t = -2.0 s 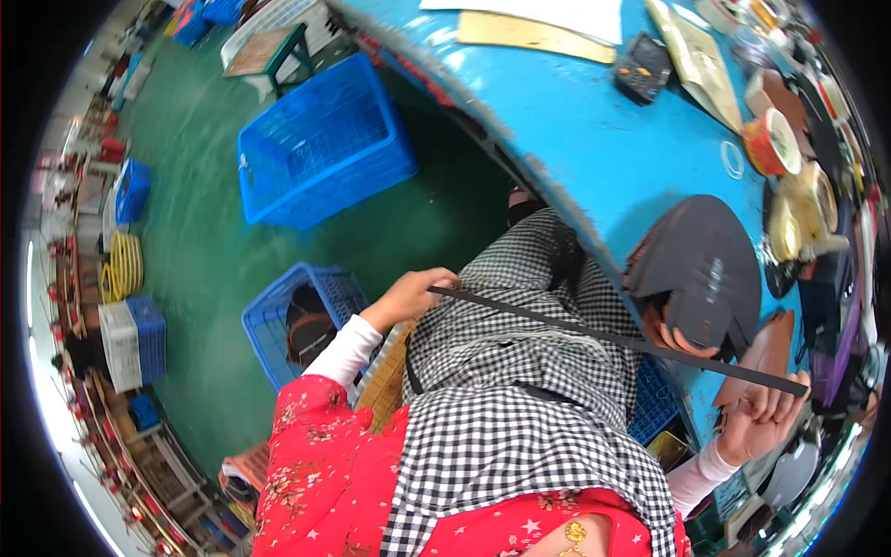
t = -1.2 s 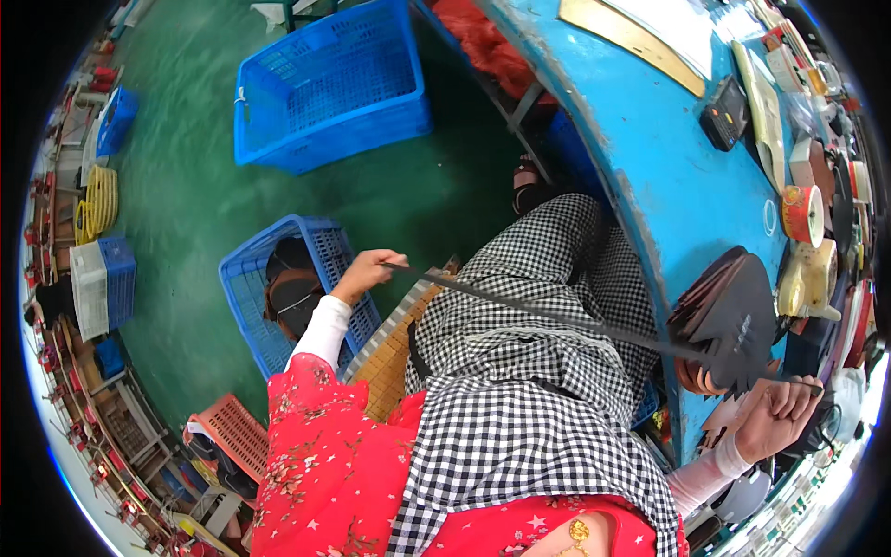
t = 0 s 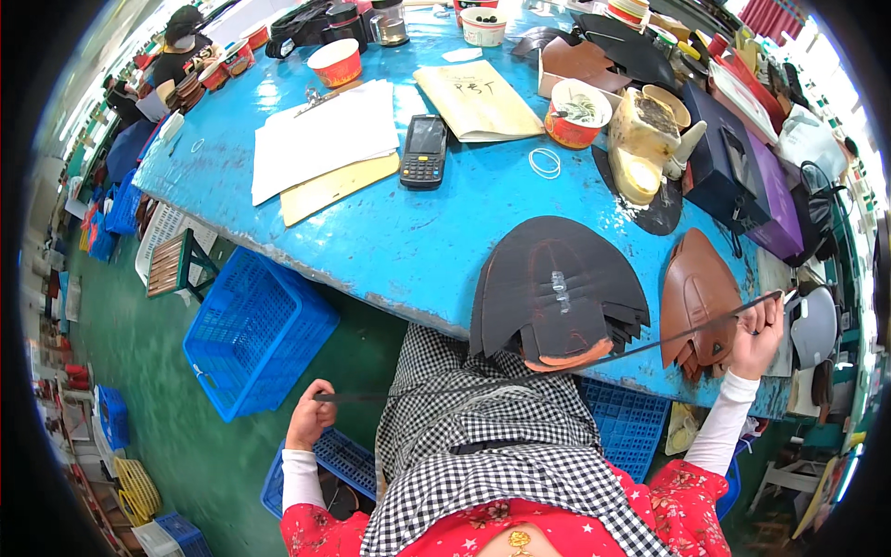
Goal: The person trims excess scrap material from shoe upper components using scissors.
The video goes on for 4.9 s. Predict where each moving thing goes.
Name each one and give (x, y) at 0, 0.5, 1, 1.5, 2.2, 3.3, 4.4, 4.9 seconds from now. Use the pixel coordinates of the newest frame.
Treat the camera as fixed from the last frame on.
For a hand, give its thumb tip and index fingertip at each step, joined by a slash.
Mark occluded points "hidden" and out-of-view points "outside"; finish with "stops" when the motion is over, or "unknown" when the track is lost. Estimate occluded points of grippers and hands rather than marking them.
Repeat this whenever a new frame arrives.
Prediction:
black fabric tape strip: (557, 373) (470, 402) (464, 396) (477, 383) (500, 406) (462, 278) (545, 268) (547, 259)
blue-handled thread snips: (780, 299) (531, 343) (504, 369) (567, 353) (555, 394) (665, 301) (590, 309) (585, 280)
left hand: (327, 402)/(330, 390) (494, 426)/(484, 407) (475, 385)/(485, 376) (388, 341)/(412, 318) (480, 410)/(491, 399) (487, 306)/(485, 297) (545, 282)/(538, 264) (554, 267)/(545, 269)
right hand: (782, 296)/(776, 304) (514, 356)/(508, 364) (487, 376)/(478, 382) (537, 359)/(530, 368) (508, 404)/(501, 398) (646, 317)/(641, 295) (596, 316)/(600, 302) (587, 287)/(599, 271)

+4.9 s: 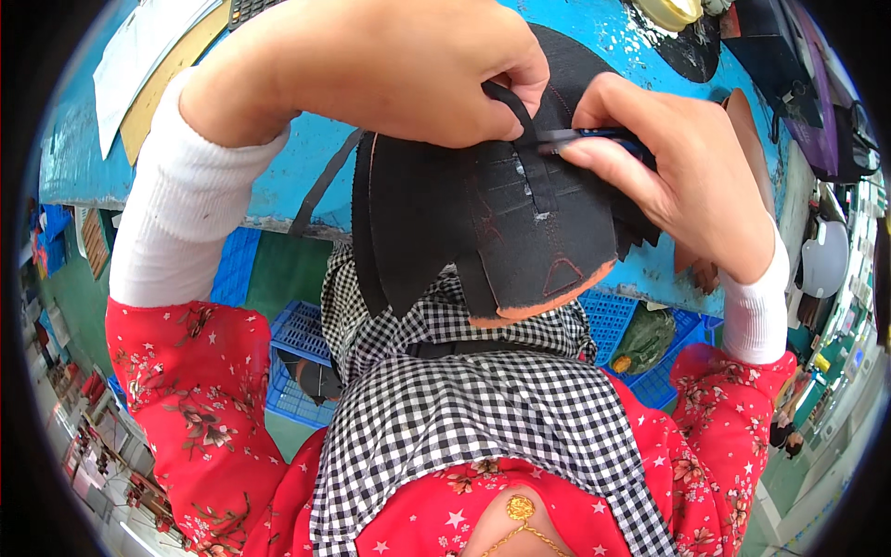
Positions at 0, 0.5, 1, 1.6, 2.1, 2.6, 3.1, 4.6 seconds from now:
black fabric tape strip: (510, 103) (510, 95) (541, 52) (511, 109) (515, 145) (500, 113) (495, 85) (629, 352)
blue-handled thread snips: (585, 138) (585, 133) (507, 253) (636, 236) (726, 226) (570, 191) (566, 142) (756, 226)
brown shoe upper with black lining: (518, 174) (518, 174) (518, 174) (758, 181) (735, 126) (735, 126) (735, 126) hidden
brown shoe upper with black lining: hidden hidden hidden (519, 183) (519, 183) (519, 183) (519, 183) (744, 184)
left hand: (525, 122)/(505, 121) (515, 119)/(503, 107) (543, 61)/(531, 63) (513, 155)/(502, 136) (508, 172)/(499, 160) (496, 136)/(496, 109) (491, 112)/(495, 91) (647, 367)/(659, 358)
right hand: (588, 151)/(610, 126) (585, 145)/(611, 117) (563, 239)/(541, 180) (786, 229)/(790, 203) (694, 221)/(702, 201) (582, 200)/(592, 184) (570, 158)/(593, 128) (749, 227)/(760, 211)

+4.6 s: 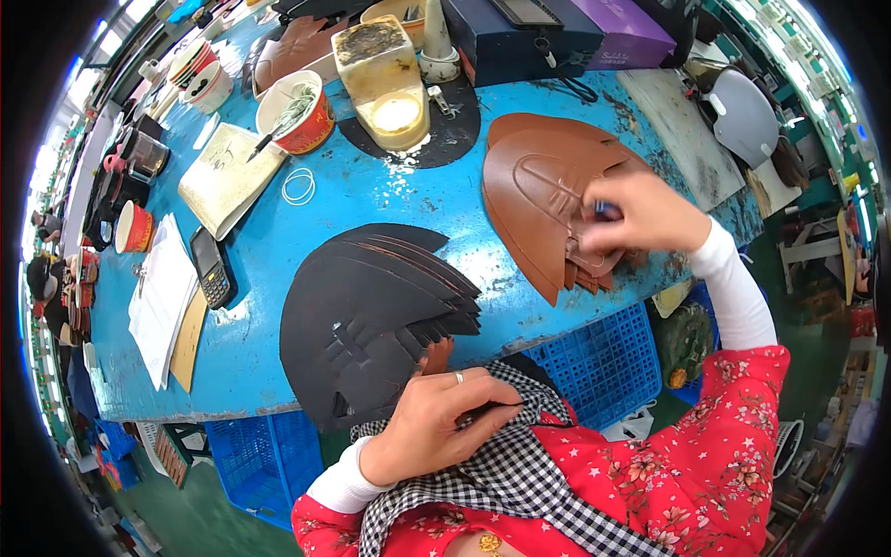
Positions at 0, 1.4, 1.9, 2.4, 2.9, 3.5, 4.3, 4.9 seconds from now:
black fabric tape strip: (476, 412) (308, 422) (275, 410) (270, 373) (360, 336) (362, 342) (341, 317) (279, 370)
blue-handled thread snips: (601, 212) (388, 365) (359, 376) (410, 325) (492, 243) (420, 349) (386, 308) (367, 387)
brown shoe upper with black lining: (557, 198) (507, 234) (507, 234) hidden hidden hidden hidden hidden
brown shoe upper with black lining: (355, 334) (355, 334) (355, 334) (552, 195) (418, 284) stops
left hand: (511, 413)/(510, 403) (303, 422)/(297, 422) (271, 417)/(263, 417) (292, 371)/(290, 369) (366, 355)/(364, 348) (363, 355)/(358, 348) (343, 334)/(337, 322) (295, 268)/(300, 261)
right hand: (593, 222)/(597, 196) (398, 352)/(371, 327) (382, 360)/(364, 331) (617, 196)/(595, 177) (485, 264)/(475, 232) (429, 350)/(417, 343) (389, 316)/(387, 291) (402, 375)/(369, 346)

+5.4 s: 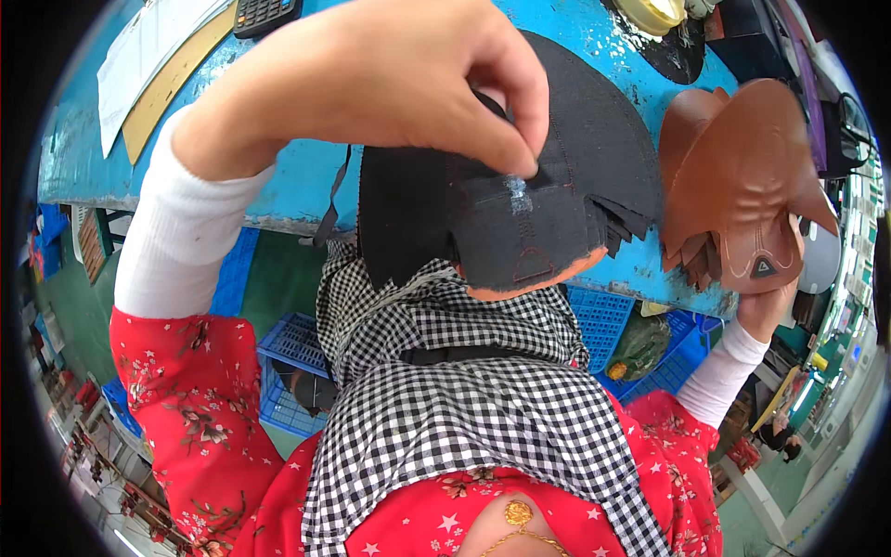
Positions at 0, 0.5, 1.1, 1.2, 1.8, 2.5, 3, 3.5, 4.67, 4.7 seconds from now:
black fabric tape strip: (493, 109) (504, 153) (490, 113) (489, 114) outside (496, 48) (511, 139) (499, 114) (330, 79) (330, 77)
blue-handled thread snips: (569, 227) (677, 224) (552, 164) (570, 165) (463, 214) (711, 197) (798, 202) (568, 218) (431, 195) (431, 186)
brown shoe upper with black lining: (749, 184) (710, 133) (710, 133) (710, 133) (710, 133) hidden hidden hidden hidden hidden
brown shoe upper with black lining: (515, 181) (515, 181) (515, 181) (515, 181) (515, 181) (726, 159) (719, 165) stops
left hand: (516, 154)/(507, 143) (492, 168)/(486, 138) (483, 132)/(485, 105) (482, 133)/(483, 107) (491, 18)/(483, 20) (495, 49)/(474, 42) (509, 180)/(503, 166) (507, 137)/(497, 110) outside outside
right hand: (778, 232)/(776, 200) (666, 214)/(674, 199) (574, 184)/(577, 159) (575, 174)/(585, 146) (514, 225)/(521, 178) (766, 211)/(755, 184) (788, 207)/(780, 175) (590, 223)/(590, 208) (487, 203)/(506, 176) (485, 193)/(508, 166)

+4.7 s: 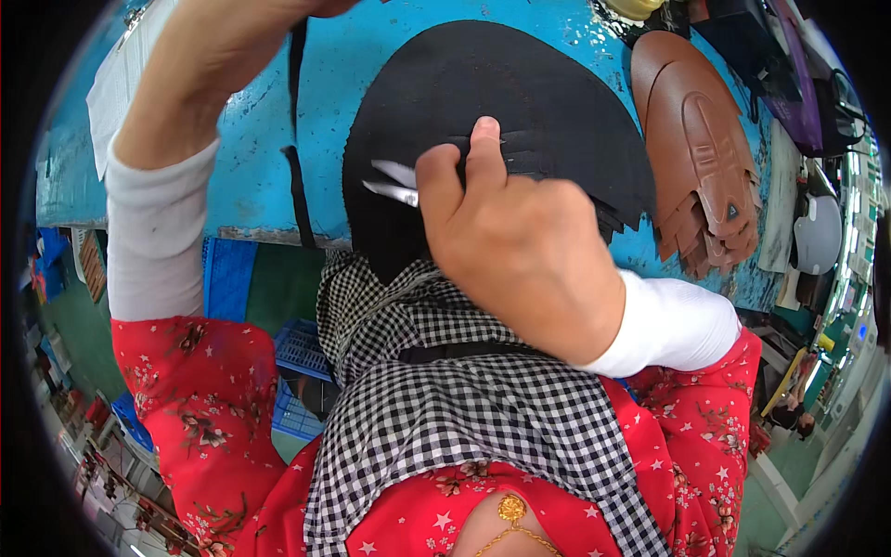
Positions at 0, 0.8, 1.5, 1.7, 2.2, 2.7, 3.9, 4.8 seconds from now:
black fabric tape strip: (295, 91) (483, 133) (476, 94) (481, 90) (485, 1) (484, 17) (482, 100) outside
blue-handled thread snips: (406, 185) (779, 173) (539, 145) (554, 123) (459, 203) hidden (556, 161) (437, 183)
brown shoe upper with black lining: hidden (494, 162) (494, 162) (494, 162) (494, 162) (678, 106) (704, 127) (704, 127)
left hand: outside (488, 161)/(480, 145) (471, 112)/(465, 92) (474, 111)/(474, 91) (470, 18)/(477, 15) outside/(454, 21) (478, 120)/(471, 96) outside
right hand: (461, 188)/(480, 158) (773, 182)/(768, 160) (561, 156)/(565, 133) (562, 134)/(583, 112) (502, 214)/(500, 154) (696, 172)/(713, 120) (569, 177)/(572, 159) (498, 193)/(505, 141)

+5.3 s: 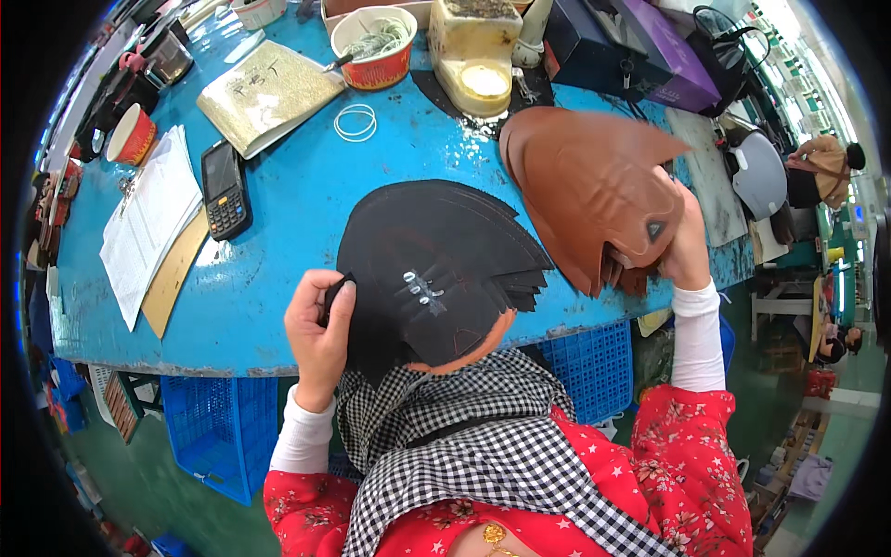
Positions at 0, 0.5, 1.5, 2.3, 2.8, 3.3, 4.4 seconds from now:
black fabric tape strip: (334, 295) (332, 298) (450, 395) (430, 320) (429, 414) (351, 333) (373, 254)
blue-handled thread snips: (472, 226) (531, 168) (490, 380) (595, 279) (485, 405) (508, 281) (452, 276)
brown shoe upper with black lining: (601, 188) (599, 200) (637, 192) stops
left hand: (349, 284)/(345, 287) (347, 284)/(343, 289) (449, 395)/(442, 379) (295, 437)/(272, 400) (420, 426)/(408, 412) (382, 348)/(375, 337) (387, 261)/(376, 256)
right hand: (665, 169)/(650, 171) (552, 166)/(545, 141) (473, 395)/(475, 373) (547, 300)/(539, 304) (458, 412)/(436, 405) (480, 303)/(472, 273) (471, 274)/(463, 260)

